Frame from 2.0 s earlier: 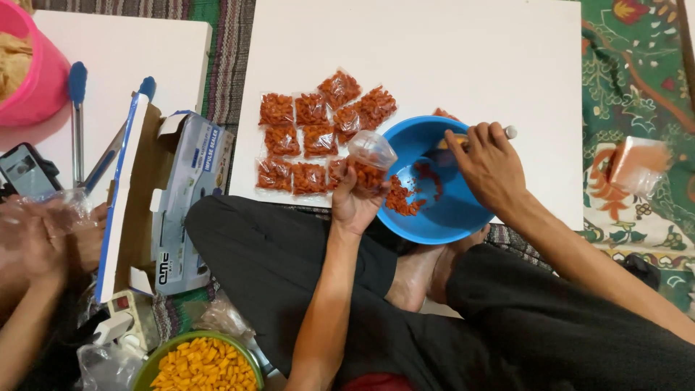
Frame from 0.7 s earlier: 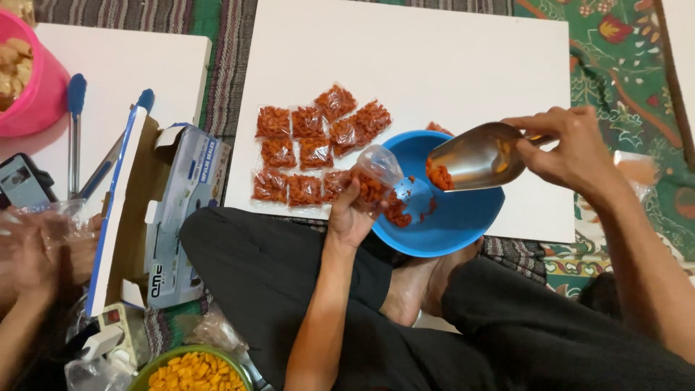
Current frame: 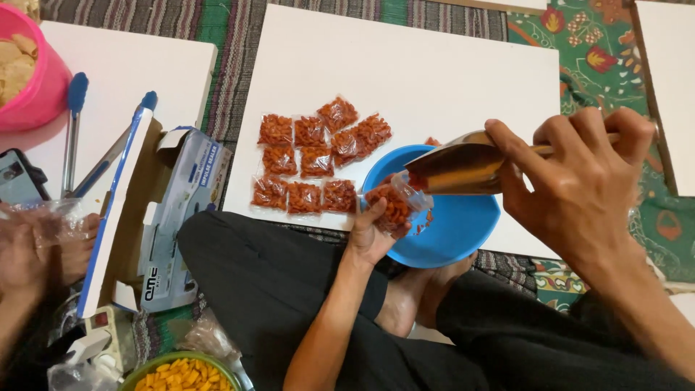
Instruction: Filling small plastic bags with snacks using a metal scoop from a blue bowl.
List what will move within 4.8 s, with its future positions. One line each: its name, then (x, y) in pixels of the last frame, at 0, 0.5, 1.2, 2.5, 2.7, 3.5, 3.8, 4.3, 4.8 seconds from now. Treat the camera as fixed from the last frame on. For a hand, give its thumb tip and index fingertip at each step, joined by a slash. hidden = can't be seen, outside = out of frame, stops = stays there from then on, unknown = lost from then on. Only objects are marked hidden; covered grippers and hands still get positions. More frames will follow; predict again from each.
metal scoop: (465, 165) (480, 163) hidden hidden hidden hidden hidden hidden (421, 207)
small clear plastic bag of red snacks: (399, 203) (391, 202) (409, 215) (425, 222) (420, 222) (417, 210) (416, 207) (425, 214) (449, 208)
left hand: (385, 202)/(395, 176) (374, 201)/(384, 174) (407, 215)/(406, 206) (396, 228)/(413, 166) (403, 238)/(422, 170) (413, 231)/(428, 194) (415, 226)/(421, 190) (413, 219)/(422, 186) (422, 209)/(408, 176)
right hand: (504, 133)/(494, 117) (521, 154)/(517, 116) (438, 215)/(424, 207) (456, 207)/(446, 217) (457, 208)/(445, 219) (454, 213)/(439, 209) (457, 215)/(446, 202) (457, 219)/(447, 216) (457, 210)/(458, 212)

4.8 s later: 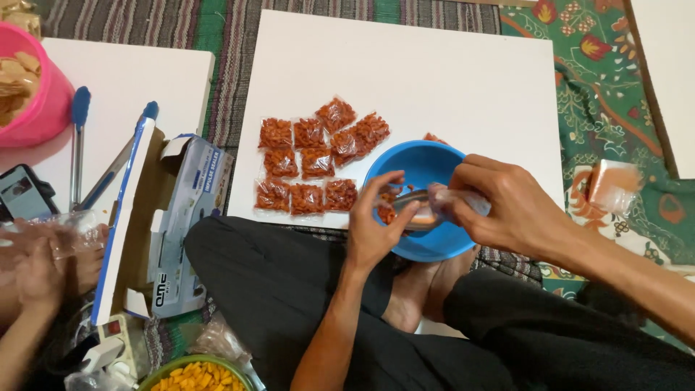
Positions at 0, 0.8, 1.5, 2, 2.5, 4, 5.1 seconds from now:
small clear plastic bag of red snacks: (445, 203) (430, 229) (421, 216) (415, 218) (416, 211) (430, 224) (437, 218)
left hand: (419, 205)/(403, 173) (433, 240)/(429, 210) (409, 228)/(415, 200) (392, 223)/(406, 188) (410, 227)/(414, 188) (124, 313)/(117, 308) (33, 263)/(42, 238)
right hand: (453, 205)/(454, 206) (449, 221)/(442, 226) (442, 201)/(434, 200) (440, 216)/(428, 216) (439, 231)/(438, 219) (455, 224)/(451, 223) (454, 219)/(455, 219)

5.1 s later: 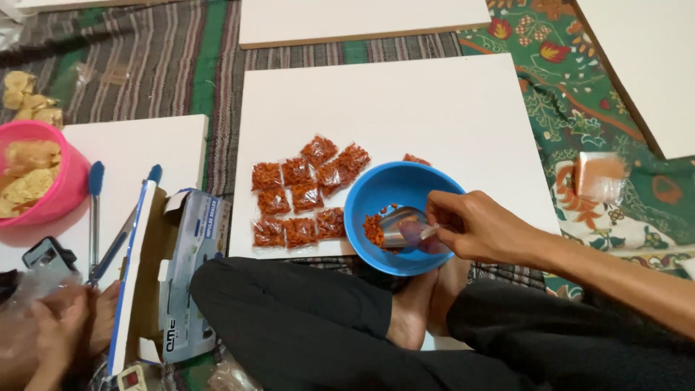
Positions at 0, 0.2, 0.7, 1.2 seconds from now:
left hand: (60, 321)/(67, 297) (35, 292)/(71, 269) (42, 290)/(62, 273) (101, 291)/(115, 295)

